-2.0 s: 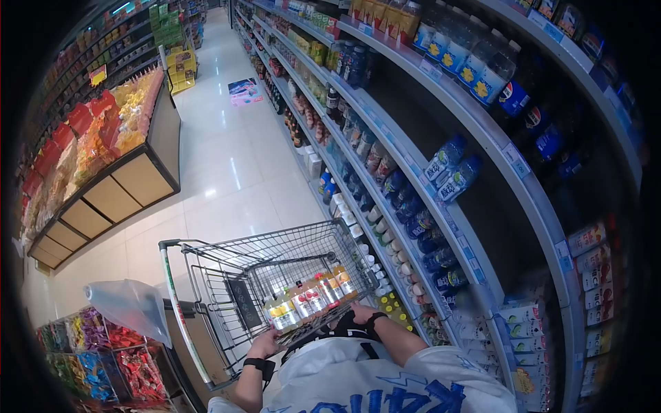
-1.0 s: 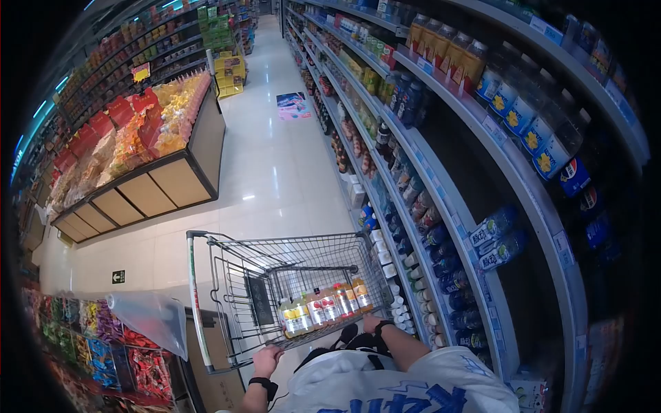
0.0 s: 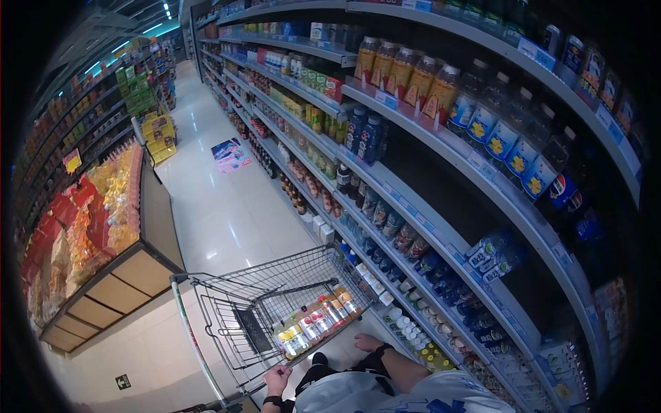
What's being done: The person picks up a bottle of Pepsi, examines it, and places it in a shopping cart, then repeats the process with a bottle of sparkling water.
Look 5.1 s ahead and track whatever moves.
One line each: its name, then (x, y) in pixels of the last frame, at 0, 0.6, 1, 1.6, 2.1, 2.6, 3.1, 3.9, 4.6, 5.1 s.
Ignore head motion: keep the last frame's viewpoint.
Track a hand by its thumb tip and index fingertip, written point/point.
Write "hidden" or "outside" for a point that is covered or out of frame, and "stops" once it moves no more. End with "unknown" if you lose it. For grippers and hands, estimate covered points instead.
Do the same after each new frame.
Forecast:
metal shopping cart: (277, 315) (423, 300) stops
Pepsi bottle with blue cap: (588, 224) (588, 224) (588, 224) (588, 224) (590, 219) (593, 232) (573, 256) (532, 306) (530, 289) (535, 282)
left hand: (291, 370)/(287, 370) (355, 327)/(347, 314) (513, 306)/(515, 299) (595, 246)/(597, 226) (590, 241)/(589, 217) (596, 260)/(597, 227) (588, 281)/(586, 249) (553, 327)/(564, 281) (546, 300)/(542, 289) (543, 293)/(537, 276)
right hand: (354, 345)/(354, 339) (408, 330)/(406, 325) (516, 309)/(517, 295) (597, 255)/(609, 242) (586, 244)/(598, 233) (589, 249)/(599, 246) (580, 293)/(599, 281) (555, 334)/(540, 315) (555, 326)/(535, 306) (549, 331)/(552, 304)

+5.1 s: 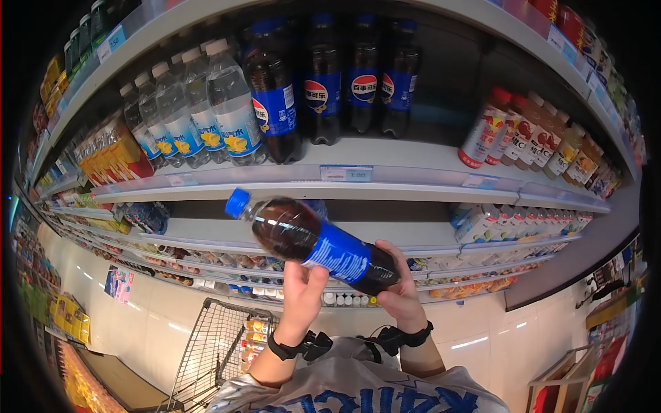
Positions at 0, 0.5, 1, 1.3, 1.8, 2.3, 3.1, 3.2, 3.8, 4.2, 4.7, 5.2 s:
Pepsi bottle with blue cap: (319, 245) (317, 250) (327, 241) (322, 242) (331, 245) (313, 245) (313, 236) (312, 236) (324, 224) (314, 234) (332, 230) (310, 235)
left hand: (318, 269)/(313, 238) (322, 277)/(321, 240) (326, 263)/(317, 235) (317, 266)/(309, 235) (325, 272)/(310, 234) (304, 266)/(303, 236) (314, 257)/(307, 232) (311, 257)/(307, 233) (324, 260)/(310, 227) (308, 254)/(313, 233) (324, 265)/(319, 230) (297, 259)/(316, 234)
right hand: (383, 295)/(377, 243) (405, 260)/(355, 256) (394, 280)/(391, 232) (403, 260)/(383, 230) (398, 290)/(364, 253) (363, 303)/(355, 255) (355, 298)/(360, 248) (368, 291)/(355, 254) (354, 295)/(352, 254) (360, 301)/(349, 262) (340, 310)/(345, 259) (375, 276)/(345, 264)

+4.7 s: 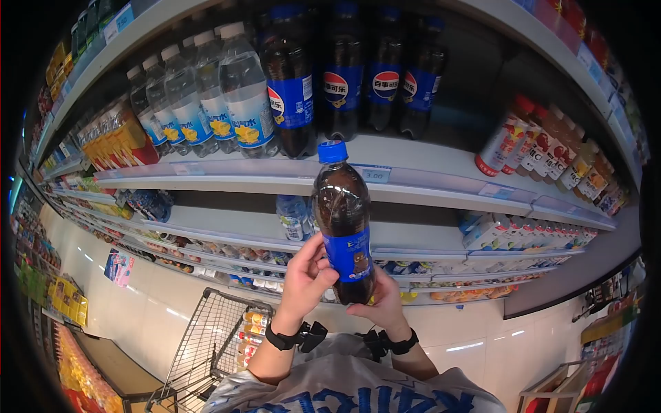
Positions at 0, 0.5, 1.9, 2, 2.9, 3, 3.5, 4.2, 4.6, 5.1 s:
Pepsi bottle with blue cap: (345, 232) (321, 237) (356, 270) (355, 268) (342, 276) (341, 278) (354, 272) (380, 270) (347, 298) (248, 343)
left hand: (336, 269)/(331, 231) (308, 261)/(327, 235) (352, 304)/(348, 247) (351, 302)/(348, 246) (318, 260)/(336, 238) (312, 256)/(339, 242) (323, 244)/(357, 251) (349, 252)/(378, 254) (320, 280)/(338, 275) (222, 339)/(228, 325)
right hand: (347, 315)/(354, 262) (386, 281)/(354, 266) (355, 300)/(367, 264) (356, 302)/(367, 265) (366, 345)/(368, 272) (370, 349)/(365, 277) (405, 339)/(388, 269) (426, 305)/(409, 260) (395, 305)/(363, 284) (284, 361)/(272, 351)

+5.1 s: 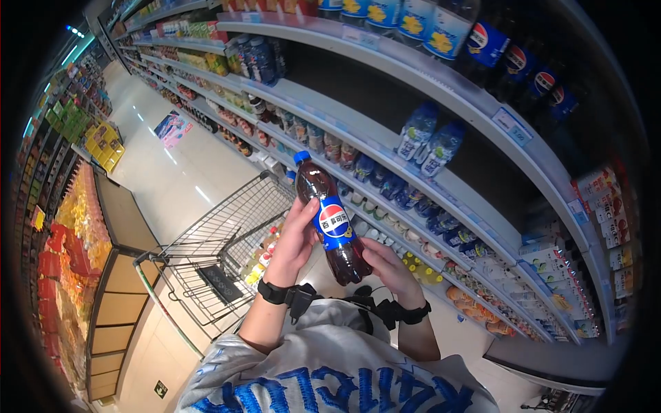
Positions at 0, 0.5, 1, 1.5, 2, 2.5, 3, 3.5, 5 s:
Pepsi bottle with blue cap: (330, 220) (212, 245) (211, 235) (257, 210) (280, 218) (284, 224) stops
left hand: (314, 200)/(322, 191) (202, 242)/(201, 230) (209, 233)/(205, 232) (255, 214)/(258, 220) (277, 221)/(284, 227) (286, 230)/(291, 230) (287, 229)/(291, 228) (247, 233)/(252, 233) (457, 184)/(461, 169)
right hand: (363, 253)/(349, 241) (227, 271)/(229, 259) (215, 250)/(220, 234) (260, 221)/(265, 209) (285, 230)/(293, 221) (288, 232)/(292, 220) (291, 232)/(298, 223) (281, 219)/(280, 218) (463, 201)/(458, 188)

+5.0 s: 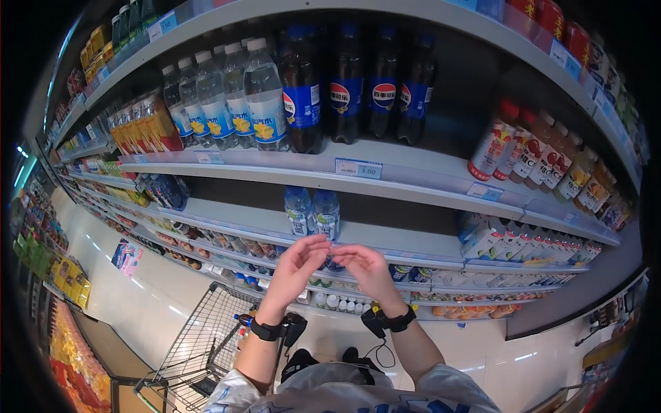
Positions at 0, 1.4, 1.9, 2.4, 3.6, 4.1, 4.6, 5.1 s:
Pepsi bottle with blue cap: (302, 95) (299, 106) (267, 200) (296, 238) (299, 235) (297, 224) (296, 234) (290, 229)
left hand: (324, 255)/(325, 237) (284, 142)/(268, 109) (282, 229)/(272, 190) (293, 258)/(296, 228) (298, 263)/(290, 231) (284, 241)/(291, 225) (273, 254)/(282, 230) (277, 247)/(286, 232)
right hand: (344, 261)/(334, 253) (291, 135)/(313, 96) (299, 230)/(315, 180) (383, 253)/(339, 245) (377, 267)/(332, 253) (333, 285)/(347, 241) (354, 282)/(328, 256) (332, 285)/(342, 246)

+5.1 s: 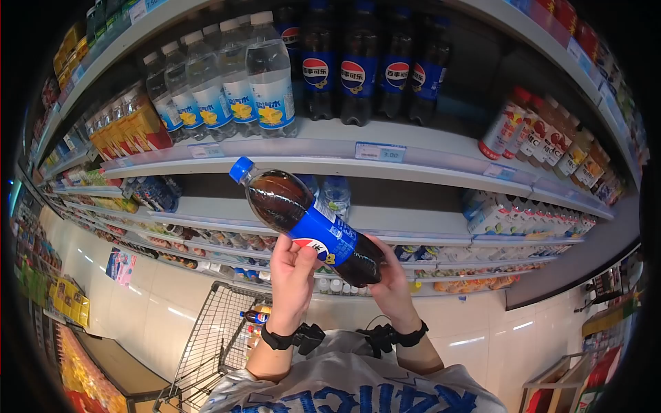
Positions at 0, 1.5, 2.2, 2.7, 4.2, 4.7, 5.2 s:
Pepsi bottle with blue cap: (312, 224) (325, 217) (315, 232) (322, 218) (304, 224) (322, 207) (307, 221)
left hand: (305, 247)/(309, 228) (320, 246)/(313, 218) (306, 255)/(314, 228) (299, 241)/(309, 215) (289, 242)/(300, 214) (315, 239)/(306, 210) (299, 245)/(301, 215)
right hand: (369, 281)/(371, 237) (377, 285)/(367, 242) (389, 280)/(352, 256) (359, 291)/(375, 239) (377, 269)/(332, 262) (344, 285)/(363, 236) (378, 274)/(334, 254)

